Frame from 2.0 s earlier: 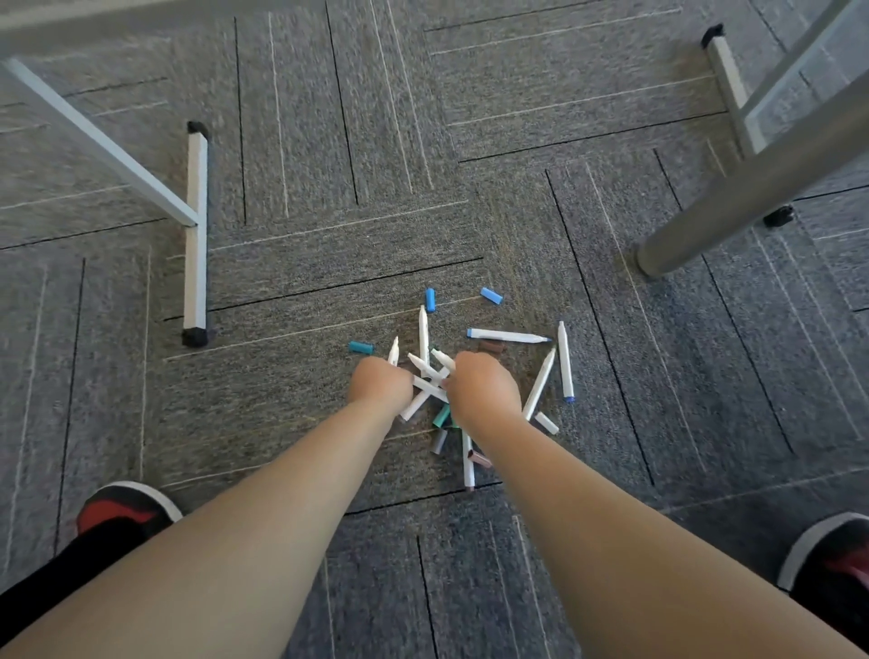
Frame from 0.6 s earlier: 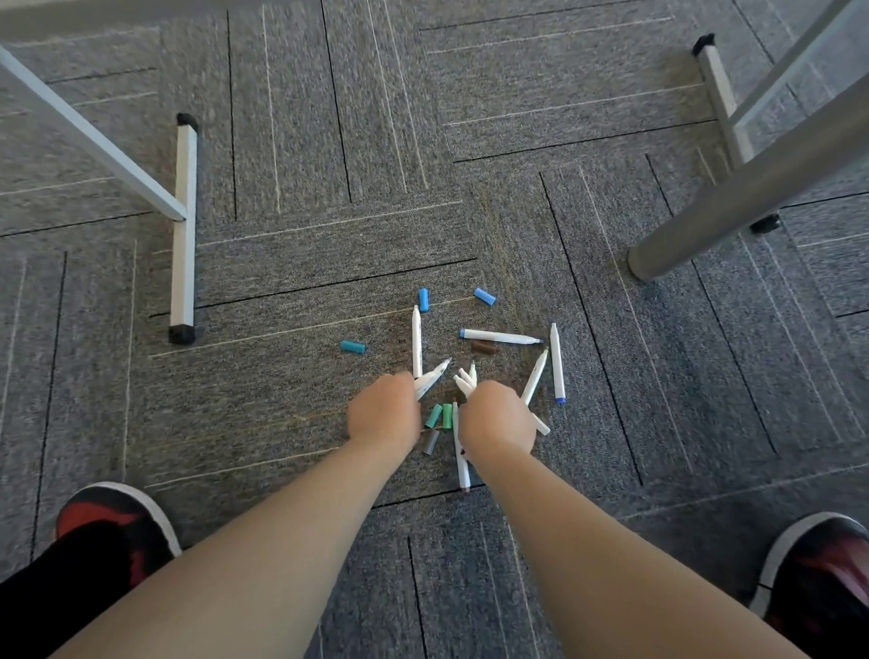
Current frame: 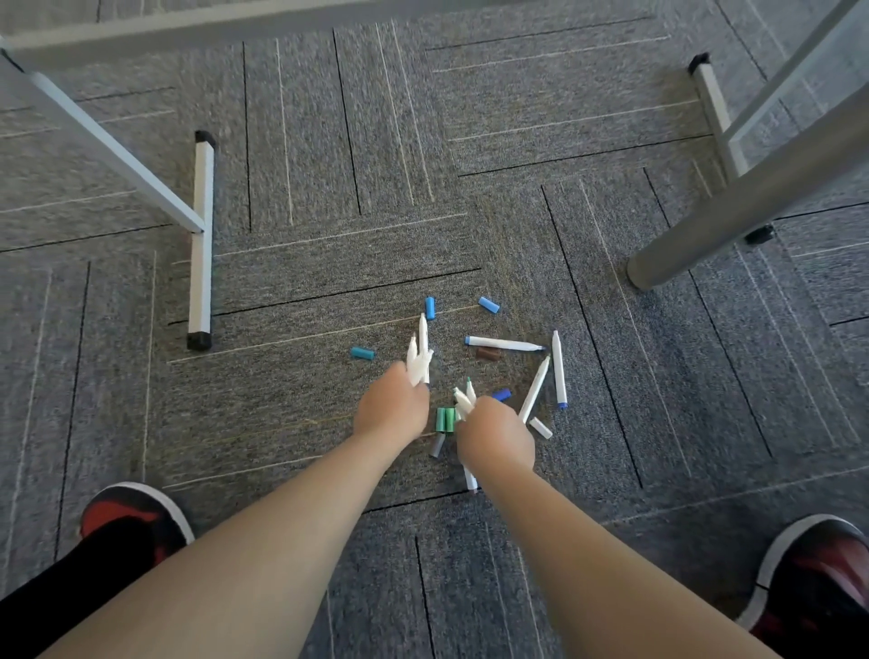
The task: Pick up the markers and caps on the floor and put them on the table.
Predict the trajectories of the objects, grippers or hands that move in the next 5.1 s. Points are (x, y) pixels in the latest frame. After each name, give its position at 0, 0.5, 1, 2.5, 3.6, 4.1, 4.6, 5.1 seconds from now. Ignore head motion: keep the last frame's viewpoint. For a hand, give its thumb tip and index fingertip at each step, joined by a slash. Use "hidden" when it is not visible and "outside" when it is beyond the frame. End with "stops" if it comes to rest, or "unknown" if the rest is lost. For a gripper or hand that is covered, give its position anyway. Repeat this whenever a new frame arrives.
bunch of white markers: (415, 367) (406, 353) (425, 338) (501, 340) (553, 368) (562, 300) hidden hidden
bunch of white markers: (467, 405) (477, 390) (491, 331) (573, 316) (587, 374) (615, 312) hidden hidden
left hand: (418, 377)/(413, 377) (401, 368)/(395, 376) (434, 356)/(415, 359) (493, 351)/(494, 359) (532, 385)/(537, 386) (570, 304)/(566, 310) unknown
right hand: (474, 424)/(476, 423) (469, 405)/(478, 413) (505, 350)/(501, 342) (567, 328)/(572, 325) (581, 378)/(587, 387) (606, 310)/(607, 325) unknown

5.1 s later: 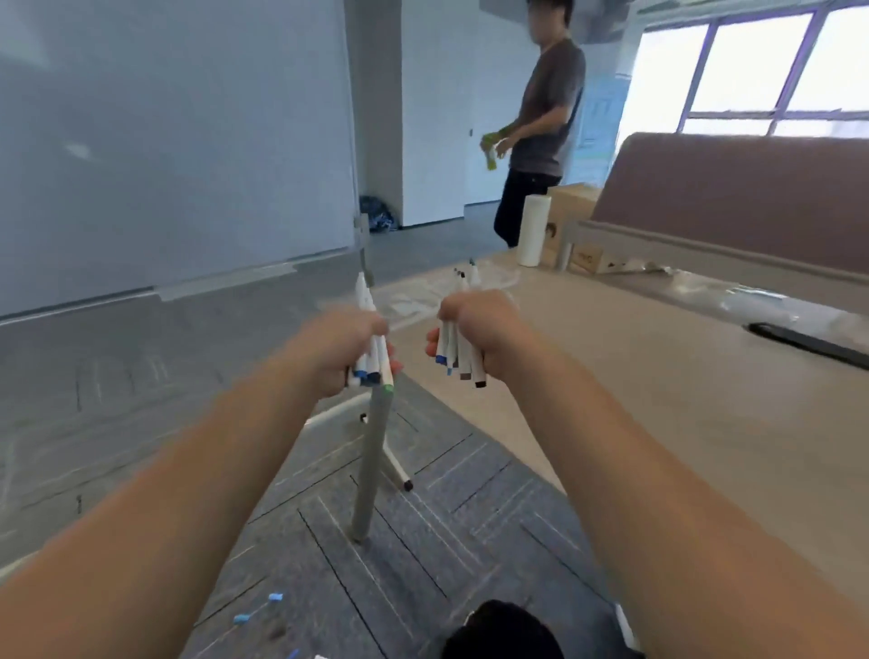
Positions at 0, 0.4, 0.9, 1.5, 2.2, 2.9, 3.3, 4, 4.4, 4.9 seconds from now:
bunch of white markers: (372, 340) (571, 356) (612, 363) (630, 370) (622, 361) hidden hidden hidden hidden hidden
bunch of white markers: (462, 336) (635, 363) (643, 360) (652, 378) (653, 376) hidden hidden hidden hidden hidden
left hand: (389, 331)/(380, 332) (587, 357)/(578, 357) (602, 347)/(609, 357) (632, 345)/(636, 353) (613, 337)/(617, 337) (230, 461)/(244, 470) (209, 611)/(218, 619) outside outside outside
right hand: (446, 319)/(444, 322) (620, 359)/(622, 360) (618, 332)/(624, 348) (661, 348)/(648, 358) (658, 337)/(665, 344) (297, 446)/(303, 465) (292, 591)/(295, 601) outside outside outside

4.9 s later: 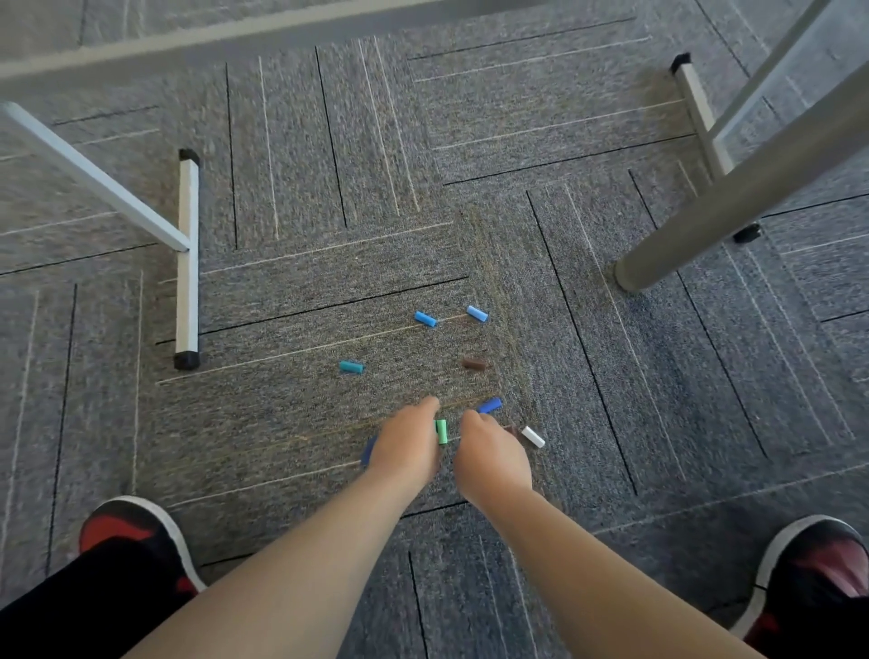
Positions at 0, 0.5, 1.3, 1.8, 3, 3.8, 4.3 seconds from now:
left hand: (415, 439)/(434, 418) (429, 427)/(424, 420) (424, 439)/(432, 439) (422, 456)/(434, 424) (432, 445)/(429, 420) (506, 411)/(492, 390) (421, 409)/(426, 403)
right hand: (475, 445)/(466, 429) (459, 444)/(445, 424) (460, 454)/(442, 435) (459, 421)/(462, 429) (525, 455)/(515, 433) (531, 422)/(532, 423) (519, 411)/(518, 418)

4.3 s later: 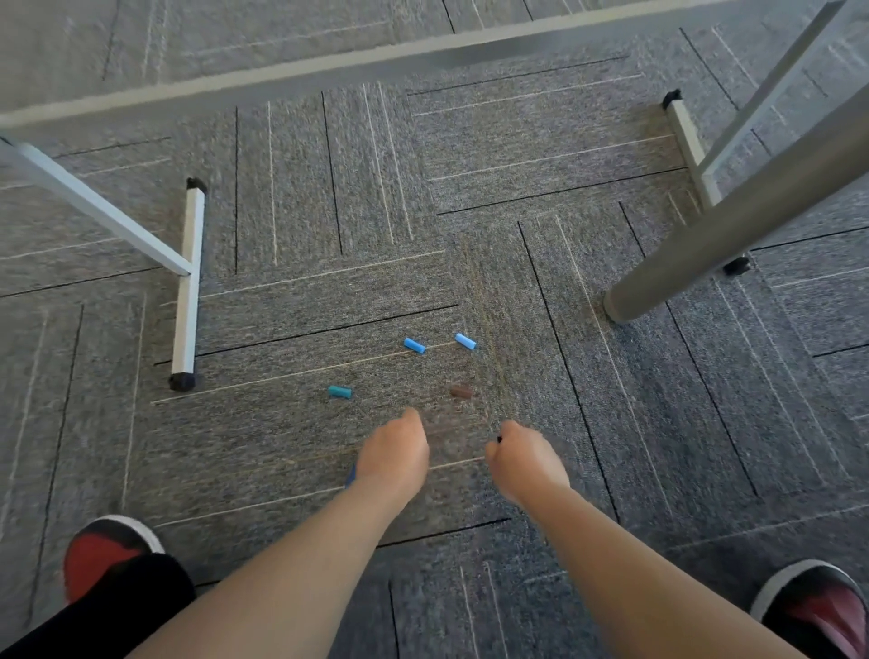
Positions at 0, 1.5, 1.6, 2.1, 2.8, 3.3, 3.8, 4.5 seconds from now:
teal cap: (339, 391) (339, 391) (339, 391) hidden hidden hidden (375, 331) (383, 337)
left hand: (405, 437)/(411, 430) (346, 461)/(358, 453) (343, 443)/(350, 432) (323, 400)/(335, 388) (337, 387)/(345, 377) (380, 352)/(383, 351) (372, 330)/(372, 336) (381, 332)/(379, 338)
right hand: (503, 441)/(503, 448) (475, 425)/(469, 418) (477, 426)/(470, 411) (474, 408)/(468, 386) (479, 348)/(476, 338) (452, 333)/(458, 328) (433, 353)/(426, 338) (423, 366)/(422, 368)

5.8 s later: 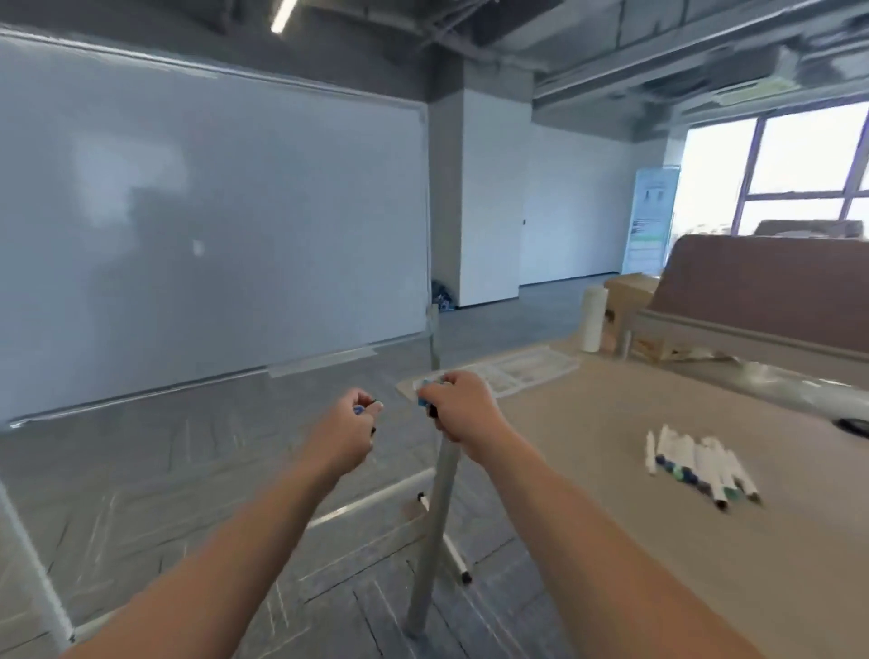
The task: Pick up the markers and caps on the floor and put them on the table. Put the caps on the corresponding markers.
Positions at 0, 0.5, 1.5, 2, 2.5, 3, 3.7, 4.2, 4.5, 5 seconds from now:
blue cap: (424, 402) (656, 440) hidden hidden hidden hidden hidden hidden hidden hidden
black cap: (432, 412) hidden hidden hidden hidden (701, 517) stops
left hand: (379, 404)/(378, 415) (614, 443)/(609, 450) (666, 487)/(683, 492) (673, 490)/(689, 483) (668, 480)/(684, 489) (692, 466)/(703, 475) outside outside outside outside
right hand: (423, 401)/(433, 402) (650, 450)/(660, 462) (681, 496)/(700, 470) (702, 501)/(710, 482) (730, 512)/(715, 490) (759, 516)/(748, 492) outside outside outside outside

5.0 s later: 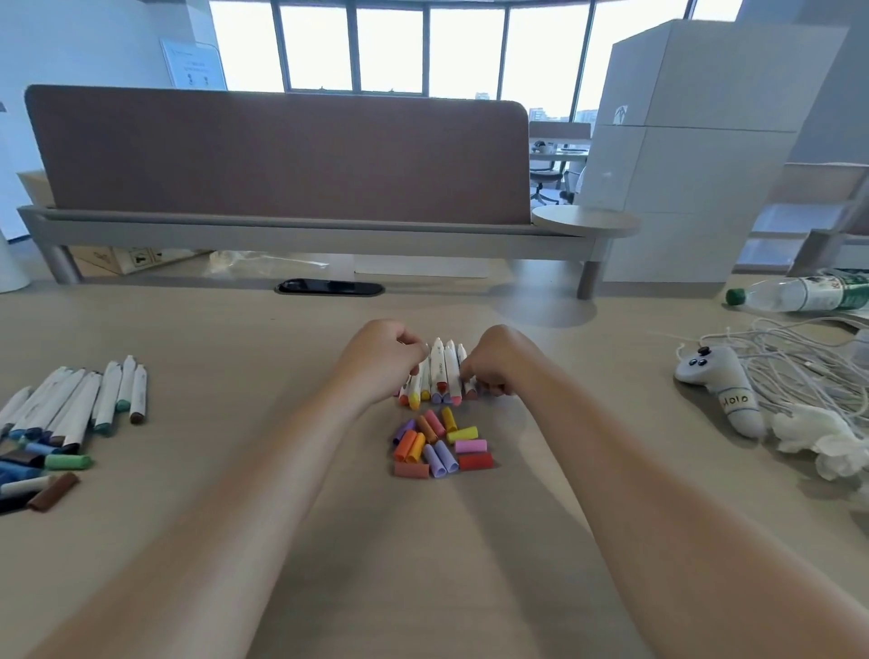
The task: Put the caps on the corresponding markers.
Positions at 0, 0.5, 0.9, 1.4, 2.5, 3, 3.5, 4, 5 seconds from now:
white marker with coral end: (466, 370) (479, 356) (473, 377) (477, 365) (485, 388) (484, 380) (481, 381) (484, 383) (498, 389)
coral pink cap: (434, 423) (434, 423) (434, 423) (434, 426) (438, 428) (428, 394) (417, 358) (438, 416) (437, 427)
left hand: (423, 342)/(426, 349) (432, 367)/(427, 373) (436, 414)/(412, 413) (435, 409)/(428, 407) (440, 415)/(423, 418) (436, 385)/(414, 401) (412, 370)/(425, 361) (440, 402)/(430, 402) (421, 452)/(415, 447)
right hand: (470, 380)/(481, 392) (489, 370)/(492, 372) (478, 385)/(471, 382) (475, 365)/(478, 379) (479, 386)/(486, 402) (476, 375)/(483, 393) (476, 379)/(494, 384) (477, 382)/(490, 389) (486, 383)/(499, 394)

